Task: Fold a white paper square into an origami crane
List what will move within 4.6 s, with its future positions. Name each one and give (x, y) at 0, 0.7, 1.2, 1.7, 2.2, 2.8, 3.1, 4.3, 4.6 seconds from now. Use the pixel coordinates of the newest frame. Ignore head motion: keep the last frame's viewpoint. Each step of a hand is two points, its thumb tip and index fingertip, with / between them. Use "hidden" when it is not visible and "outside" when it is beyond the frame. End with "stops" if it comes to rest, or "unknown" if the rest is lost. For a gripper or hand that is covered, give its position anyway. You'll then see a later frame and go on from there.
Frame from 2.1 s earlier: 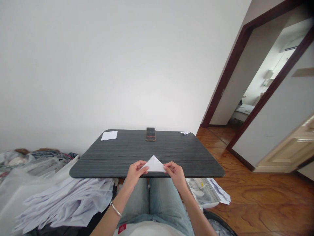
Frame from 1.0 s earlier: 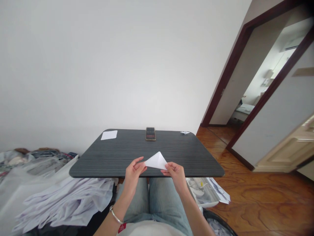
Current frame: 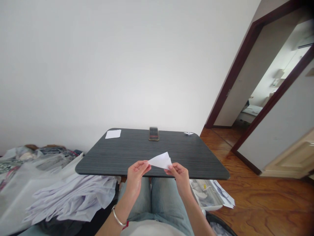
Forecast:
creased white origami paper: (161, 161) (161, 161) (158, 166) (158, 167) (155, 165) stops
left hand: (149, 163)/(148, 162) (148, 161)/(147, 160) (156, 170)/(154, 155) (157, 175)/(158, 168) (153, 169)/(154, 165) (161, 183)/(163, 170) (160, 182)/(161, 169) (152, 178)/(153, 168) (150, 179)/(154, 168)
right hand: (169, 165)/(168, 168) (169, 164)/(168, 169) (164, 168)/(165, 171) (160, 172)/(161, 173) (162, 167)/(162, 167) (163, 164)/(162, 163) (163, 164)/(162, 163) (163, 178)/(161, 169) (156, 178)/(156, 169)

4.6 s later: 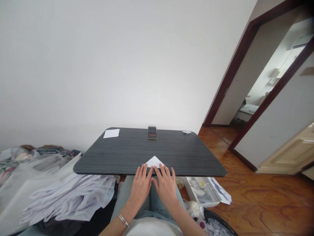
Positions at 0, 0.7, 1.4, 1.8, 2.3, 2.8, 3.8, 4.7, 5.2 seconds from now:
left hand: (149, 178)/(153, 167) (140, 177)/(144, 166) (148, 177)/(154, 167) (147, 177)/(152, 168) (137, 177)/(142, 167) (138, 176)/(141, 167) (149, 177)/(155, 170) (135, 176)/(141, 170) (150, 177)/(155, 170)
right hand: (154, 177)/(154, 167) (163, 177)/(165, 168) (158, 176)/(159, 168) (159, 176)/(159, 169) (167, 176)/(167, 170) (169, 176)/(168, 170) (162, 176)/(160, 170) stops

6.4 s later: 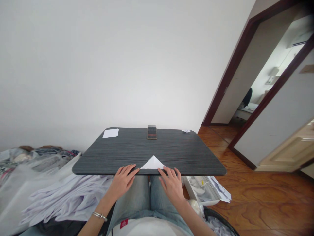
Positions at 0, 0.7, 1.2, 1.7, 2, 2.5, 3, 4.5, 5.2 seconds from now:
creased white origami paper: (154, 164) (154, 163) (154, 164) (154, 164) (154, 164) (154, 165) (154, 171) (155, 167) (156, 168)
left hand: (133, 176)/(139, 170) (148, 178)/(154, 170) (148, 178)/(154, 169) (148, 178)/(154, 170) (149, 178)/(155, 169) (150, 178)/(153, 170) (144, 175)/(148, 174) (153, 173)/(153, 178) (136, 162)/(142, 164)
right hand: (162, 177)/(159, 169) (158, 180)/(156, 168) (166, 179)/(163, 170) (171, 179)/(168, 170) (173, 175)/(170, 169) (164, 167)/(161, 162) (169, 165)/(167, 172) (162, 174)/(168, 184) (163, 174)/(169, 184)

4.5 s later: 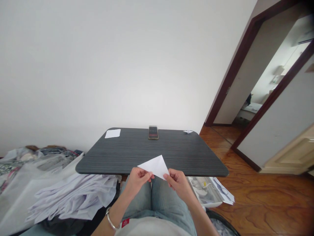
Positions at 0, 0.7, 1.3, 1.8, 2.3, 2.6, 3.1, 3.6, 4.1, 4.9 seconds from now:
creased white origami paper: (156, 167) (158, 167) (161, 165) (157, 163) (157, 164) (159, 166) (160, 169) (162, 172) (163, 174) (160, 175)
left hand: (154, 173)/(154, 177) (138, 161)/(144, 164) (152, 168)/(150, 175) (148, 166)/(146, 172) (146, 166)/(145, 171) (149, 168)/(147, 174) (150, 169)/(148, 175) (152, 171)/(150, 177) (155, 185)/(153, 158) (155, 173)/(153, 176)
right hand: (163, 174)/(169, 183) (164, 174)/(170, 183) (159, 172)/(160, 179) (166, 171)/(170, 179) (172, 165)/(169, 171) (172, 167)/(168, 175) (170, 168)/(169, 175) (171, 169)/(168, 164) (169, 169)/(166, 175) (171, 166)/(171, 173)

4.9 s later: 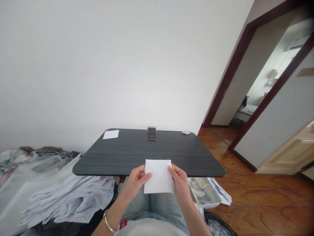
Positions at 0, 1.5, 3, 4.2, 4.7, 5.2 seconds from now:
creased white origami paper: (158, 176) (156, 174) (158, 175) (157, 170) stops
left hand: (153, 174)/(151, 177) (153, 171)/(155, 166) (151, 179)/(154, 179) (154, 171)/(153, 169) (156, 172)/(146, 170) (157, 171)/(148, 169)
right hand: (169, 167)/(169, 174) (160, 180)/(157, 176) (161, 182)/(162, 180) (165, 171)/(167, 177) stops

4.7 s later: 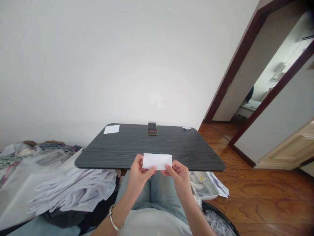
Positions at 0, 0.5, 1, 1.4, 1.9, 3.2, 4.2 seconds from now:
left hand: (157, 166)/(147, 164) (157, 165)/(149, 162) (157, 165)/(148, 161) (156, 165)/(147, 161) (158, 167)/(147, 161) (154, 162)/(147, 155) (153, 162)/(144, 150)
right hand: (165, 165)/(167, 170) (165, 164)/(167, 170) (166, 164)/(169, 170) (167, 164)/(170, 171) (166, 164)/(168, 171) (166, 162)/(166, 166) (164, 162)/(161, 166)

